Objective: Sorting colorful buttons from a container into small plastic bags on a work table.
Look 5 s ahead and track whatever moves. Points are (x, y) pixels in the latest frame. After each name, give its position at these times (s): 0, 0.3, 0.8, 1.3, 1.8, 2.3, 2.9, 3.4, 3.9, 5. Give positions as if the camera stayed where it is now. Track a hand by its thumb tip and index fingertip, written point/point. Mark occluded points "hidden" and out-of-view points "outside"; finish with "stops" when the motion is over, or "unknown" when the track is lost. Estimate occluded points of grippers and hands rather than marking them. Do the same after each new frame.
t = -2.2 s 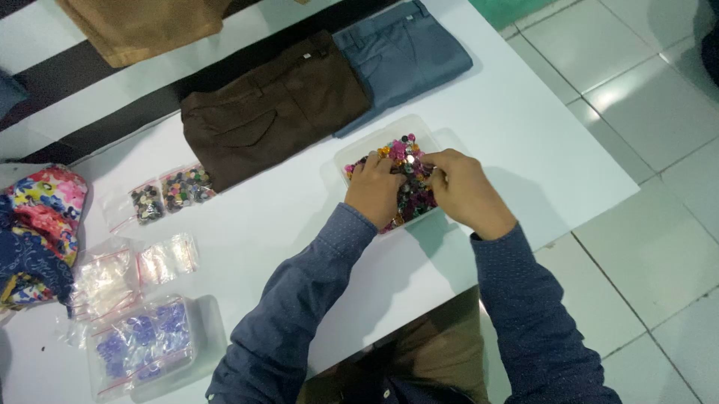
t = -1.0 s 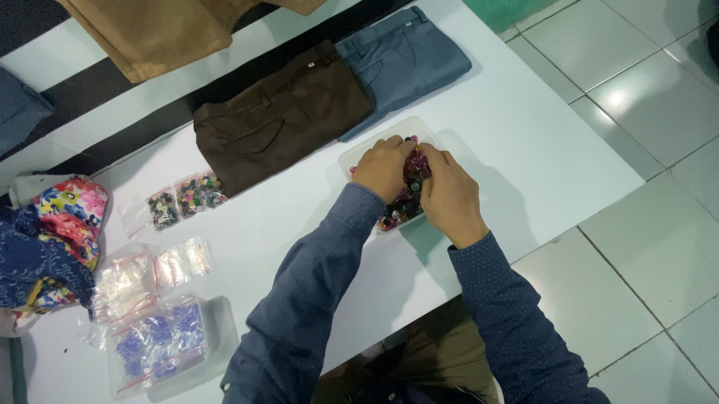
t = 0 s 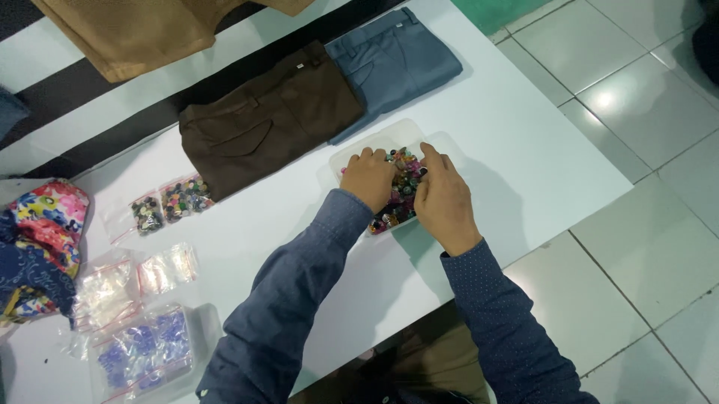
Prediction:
left hand: (388, 175)/(385, 177) (354, 180)/(372, 178) (346, 183)/(359, 174) (341, 185)/(360, 174) (348, 186)/(363, 176) (353, 191)/(365, 182) (352, 192)/(365, 181) (362, 193)/(368, 184) (391, 169)/(404, 155) (377, 176)/(383, 181)
right hand: (431, 180)/(422, 145) (431, 181)/(419, 151) (385, 206)/(377, 196) (390, 187)/(374, 183) (402, 174)/(388, 162) (409, 191)/(400, 190) (398, 186)/(386, 180) (429, 178)/(411, 162) (430, 172)/(423, 152) (435, 170)/(431, 145)

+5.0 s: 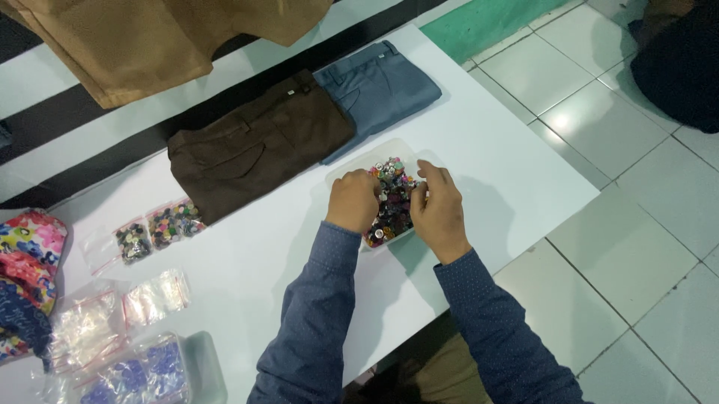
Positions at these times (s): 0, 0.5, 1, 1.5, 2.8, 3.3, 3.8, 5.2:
left hand: (369, 193)/(375, 197) (358, 193)/(372, 181) (357, 192)/(369, 178) (345, 185)/(360, 172) (381, 194)/(384, 193) (375, 195)/(381, 192) (366, 191)/(369, 187) (360, 197)/(362, 195)
right hand: (426, 183)/(421, 160) (396, 181)/(394, 174) (399, 183)/(386, 173) (387, 194)/(379, 182) (406, 194)/(398, 178) (408, 195)/(399, 179) (413, 183)/(401, 170) (398, 218)/(395, 212)

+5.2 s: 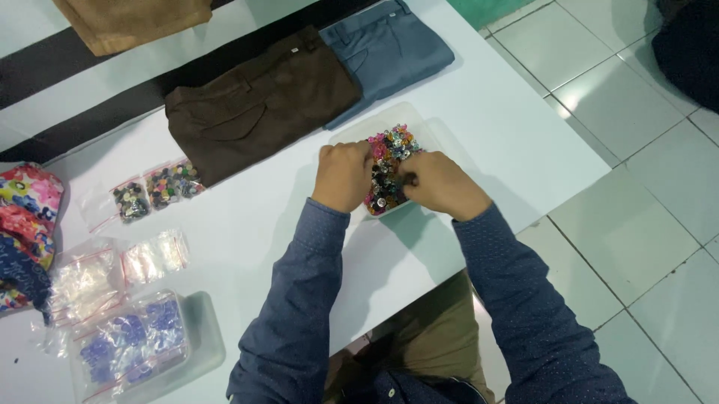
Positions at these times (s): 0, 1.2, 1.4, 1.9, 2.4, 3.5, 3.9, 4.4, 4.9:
left hand: (367, 162)/(369, 161) (356, 160)/(362, 154) (361, 162)/(367, 156) (353, 163)/(360, 154) (354, 163)/(364, 155) (352, 154)/(364, 149) (360, 158)/(370, 152) stops
right hand: (405, 184)/(402, 179) (415, 145)/(402, 133) (419, 166)/(415, 159) (384, 161)/(375, 150) (408, 147)/(401, 149) (398, 160)/(392, 157) (418, 151)/(410, 147) (401, 157)/(391, 143) (401, 161)/(388, 151)

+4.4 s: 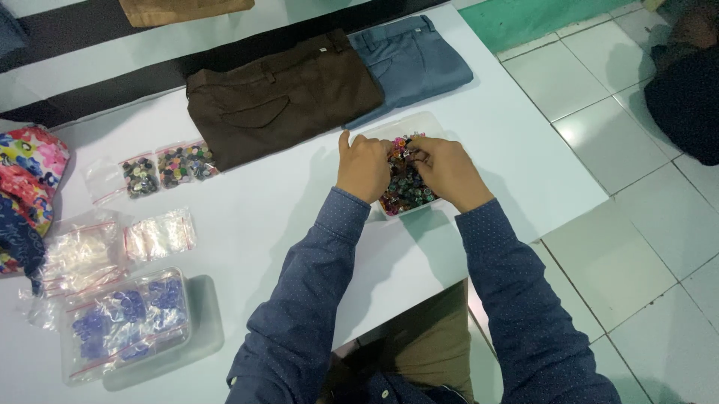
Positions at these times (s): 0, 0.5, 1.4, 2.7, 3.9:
left hand: (379, 160)/(388, 150) (377, 163)/(386, 152) (372, 168)/(383, 162) (400, 161)/(401, 153) (385, 167)/(387, 156)
right hand: (419, 162)/(410, 147) (417, 167)/(405, 156) (438, 163)/(426, 151) (477, 151)/(473, 129) (403, 161)/(397, 151)

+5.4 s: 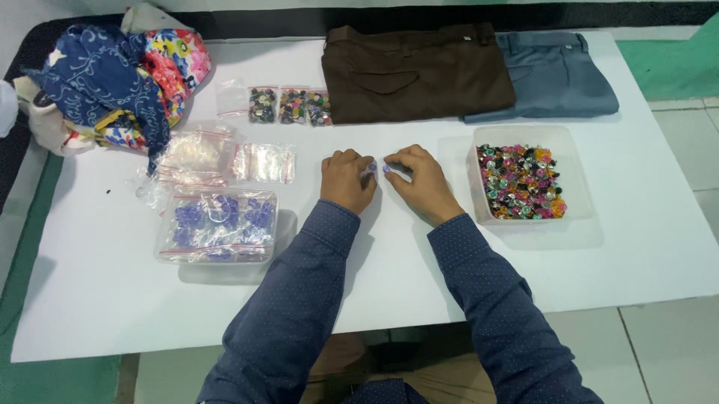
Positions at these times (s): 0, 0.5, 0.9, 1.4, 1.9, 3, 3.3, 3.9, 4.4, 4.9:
left hand: (368, 177)/(371, 163) (370, 175)/(375, 160) (404, 164)/(384, 123) (439, 196)/(449, 174) (487, 176)/(488, 173) (493, 156)/(499, 160) (493, 171)/(492, 171) (517, 169)/(519, 167) (514, 158)/(514, 156) (521, 158)/(515, 157)
right hand: (387, 175)/(384, 162) (391, 176)/(392, 159) (412, 169)/(411, 144) (470, 182)/(468, 165) (548, 197)/(537, 187) (555, 159)/(547, 152) (555, 165)/(545, 157) (561, 161)/(547, 155) (547, 177)/(533, 161) (562, 166)/(549, 148)

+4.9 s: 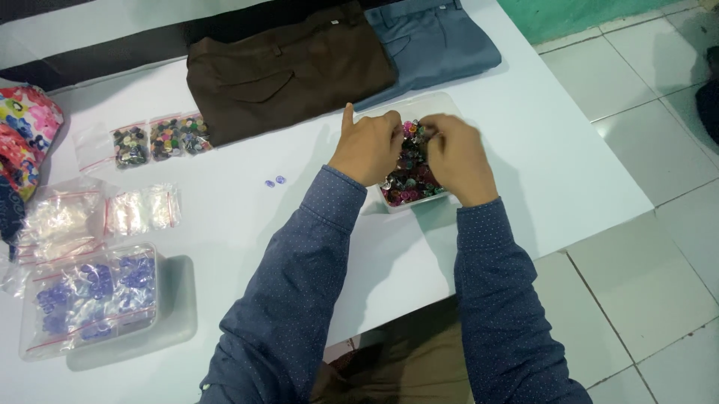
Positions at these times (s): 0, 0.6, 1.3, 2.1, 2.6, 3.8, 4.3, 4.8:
left hand: (399, 138)/(395, 138) (391, 138)/(392, 136) (390, 140)/(389, 137) (386, 151)/(394, 143) (380, 150)/(390, 142) (393, 150)/(395, 142) (405, 154)/(412, 143) (404, 147)/(410, 141)
right hand: (438, 137)/(423, 121) (436, 137)/(415, 127) (443, 134)/(423, 112) (453, 144)/(424, 130) (421, 139)/(412, 128) (441, 158)/(434, 153) (444, 147)/(437, 135) (433, 144)/(421, 137)

